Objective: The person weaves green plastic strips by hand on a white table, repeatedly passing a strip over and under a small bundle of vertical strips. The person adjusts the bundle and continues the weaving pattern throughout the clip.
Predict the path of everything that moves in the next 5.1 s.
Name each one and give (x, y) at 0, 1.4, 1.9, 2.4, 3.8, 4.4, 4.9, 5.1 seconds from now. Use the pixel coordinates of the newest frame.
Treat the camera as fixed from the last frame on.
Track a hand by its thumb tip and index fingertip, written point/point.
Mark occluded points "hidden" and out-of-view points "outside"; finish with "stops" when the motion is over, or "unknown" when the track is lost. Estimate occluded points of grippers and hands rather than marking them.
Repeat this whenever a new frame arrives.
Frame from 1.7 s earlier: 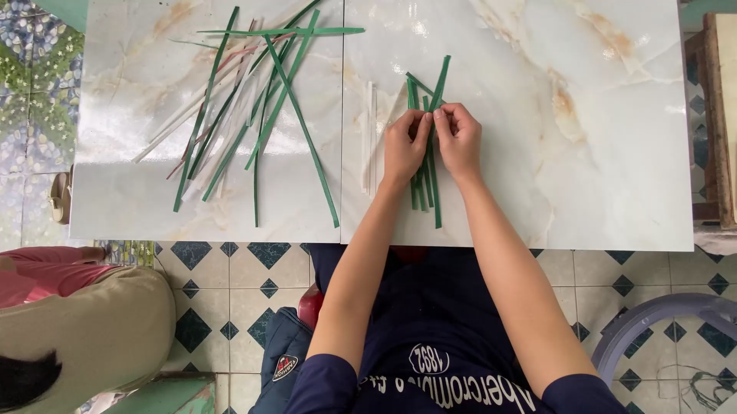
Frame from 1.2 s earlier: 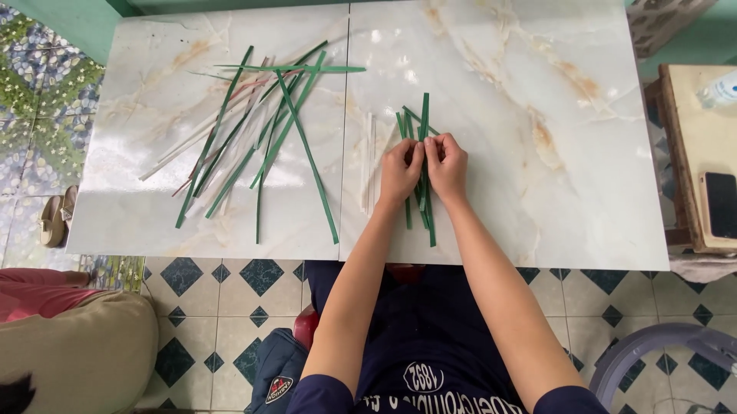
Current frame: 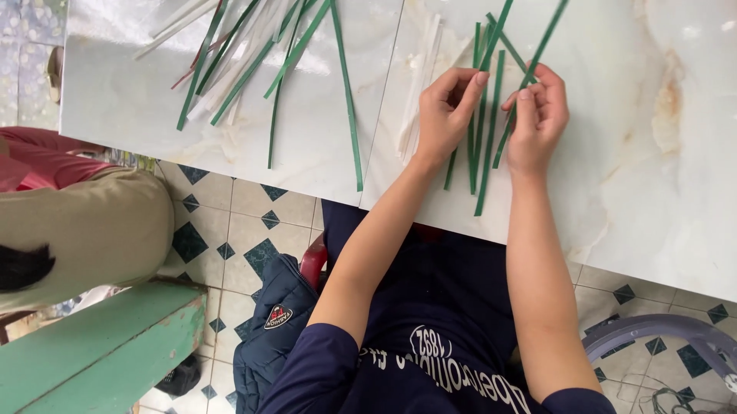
green plastic strip: (480, 76) (491, 19) (507, 32) stops
green plastic strip: (525, 83) (514, 31) (509, 31) stops
left hand: (482, 77)/(483, 90) (488, 20)/(493, 19) (504, 32)/(513, 13) (504, 29)/(506, 16) (501, 21)/(501, 25) (502, 16)/(503, 25) stops
right hand: (526, 91)/(529, 70) (516, 27)/outside (520, 27)/(516, 19) (518, 27)/(510, 31) (507, 37)/(496, 43) (503, 38)/(496, 46) stops

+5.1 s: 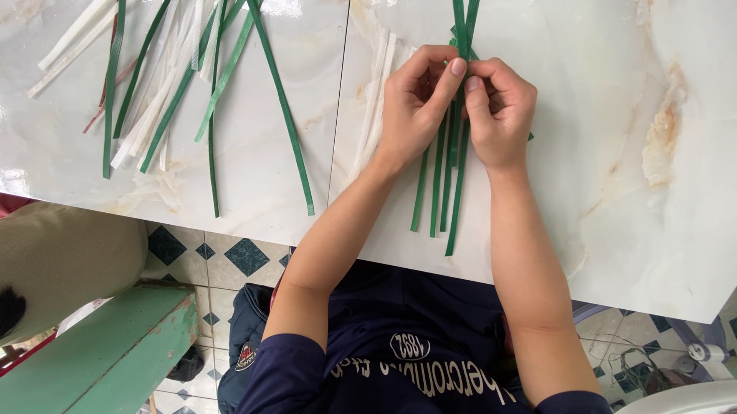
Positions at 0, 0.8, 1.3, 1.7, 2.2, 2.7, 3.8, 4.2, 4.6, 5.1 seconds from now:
green plastic strip: (464, 69) (468, 70) (466, 69) (465, 71) (459, 75) (455, 76) (464, 87) (464, 123) stops
green plastic strip: (464, 71) (469, 71) (468, 71) (466, 73) (460, 77) (456, 78) (464, 87) (465, 123) (467, 121) (468, 117)
left hand: (461, 64)/(464, 72) (466, 68)/(467, 68) (464, 67)/(467, 69) (466, 68)/(461, 77) (462, 70)/(459, 87) (457, 64)/(461, 83) (469, 85)/(451, 106) (477, 114)/(459, 124) (475, 116)/(459, 123) (474, 112)/(451, 123)
right hand: (472, 75)/(460, 84) (470, 78)/(463, 85) (469, 75)/(467, 89) (467, 81)/(460, 88) (463, 89)/(469, 107) (459, 89)/(457, 100) (506, 78)/(492, 78) (534, 69)/(521, 74) (540, 69)/(527, 90) (572, 73)/(543, 91)

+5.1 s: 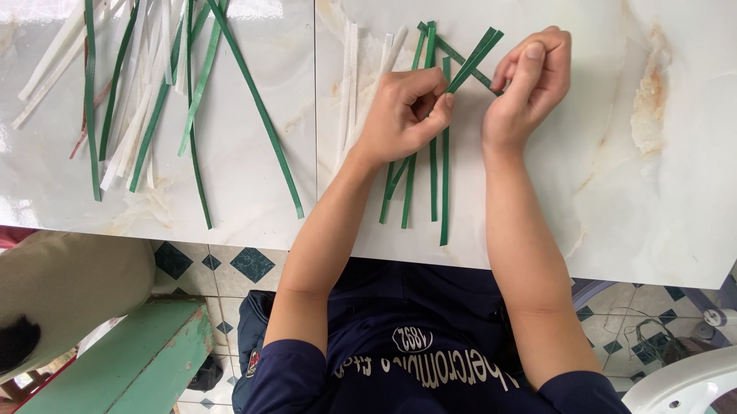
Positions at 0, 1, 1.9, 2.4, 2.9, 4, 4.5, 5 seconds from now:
green plastic strip: (440, 103) (448, 102) (437, 78) (408, 67) (422, 62) (433, 61) stops
green plastic strip: (442, 103) (449, 102) (439, 78) (407, 67) (420, 62) (436, 63) stops
left hand: (448, 97)/(425, 111) (454, 97)/(437, 110) (440, 74)/(435, 96) (405, 55)/(405, 77) (414, 56)/(427, 56) (423, 56)/(428, 58) stops
right hand: (541, 47)/(516, 68) (508, 50)/(504, 56) (620, 38)/(569, 83) (474, 65)/(462, 78) (427, 87)/(435, 89) (442, 70)/(449, 71) (447, 67)/(445, 67) (457, 64)/(446, 69)

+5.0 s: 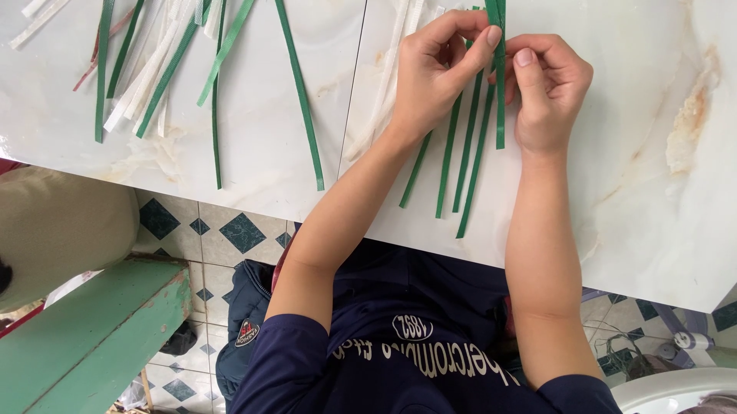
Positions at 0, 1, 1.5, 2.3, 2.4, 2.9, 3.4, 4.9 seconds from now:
green plastic strip: (499, 41) (488, 45) (475, 44) (474, 45) (473, 44) (471, 40) (473, 47) (476, 61)
green plastic strip: (500, 44) (491, 48) (478, 46) (476, 48) (475, 47) (472, 43) (474, 50) (476, 65)
left hand: (492, 35)/(492, 39) (478, 21)/(494, 14) (468, 13)/(491, 6) (460, 10)/(486, 18) (459, 10)/(485, 18) (464, 9)/(483, 21) (466, 7)/(485, 18) (477, 7)/(489, 16)
right hand: (520, 51)/(503, 55) (498, 65)/(502, 71) (490, 68)/(495, 74) (498, 64)/(494, 70) (498, 64)/(491, 69) (487, 69)/(489, 70) (479, 69)/(484, 73) (479, 67)/(481, 70)

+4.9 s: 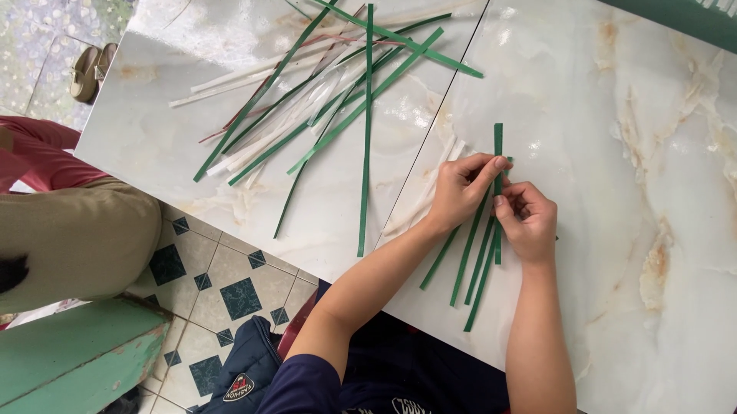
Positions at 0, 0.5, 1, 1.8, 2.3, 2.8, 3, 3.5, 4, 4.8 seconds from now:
green plastic strip: (497, 190) (496, 191) (497, 190) (501, 191) (497, 187) (497, 190) (503, 187) stops
left hand: (504, 157)/(511, 164) (504, 159)/(511, 168) (507, 158)/(511, 174) (517, 172)/(510, 173) (504, 160)/(498, 175) (512, 158)/(519, 162) (517, 173)/(511, 173) (513, 161)/(512, 174) (513, 165)/(514, 170) (518, 170)/(502, 177)
right hand: (498, 195)/(498, 198) (497, 195)/(497, 199) (497, 194)/(497, 198) (504, 190)/(497, 199) (511, 190)/(499, 205) (503, 189)/(494, 205) (504, 190)/(497, 202) (510, 186)/(500, 201) stops

